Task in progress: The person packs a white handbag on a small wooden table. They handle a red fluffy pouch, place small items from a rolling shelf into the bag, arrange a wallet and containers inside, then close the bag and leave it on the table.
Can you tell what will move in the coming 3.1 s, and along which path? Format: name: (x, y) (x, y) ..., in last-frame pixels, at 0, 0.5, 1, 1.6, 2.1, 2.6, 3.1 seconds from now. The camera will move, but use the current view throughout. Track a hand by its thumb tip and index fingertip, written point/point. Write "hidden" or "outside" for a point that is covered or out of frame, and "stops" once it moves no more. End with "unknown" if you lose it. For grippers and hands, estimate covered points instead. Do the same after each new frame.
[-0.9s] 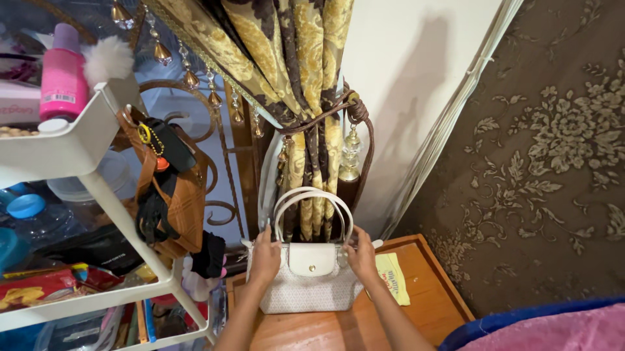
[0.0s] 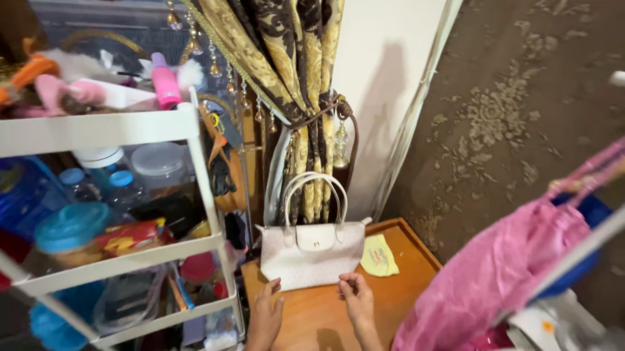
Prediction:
left hand: (282, 298)/(277, 280) outside outside outside outside outside outside
right hand: (343, 282)/(342, 279) outside outside outside outside outside outside

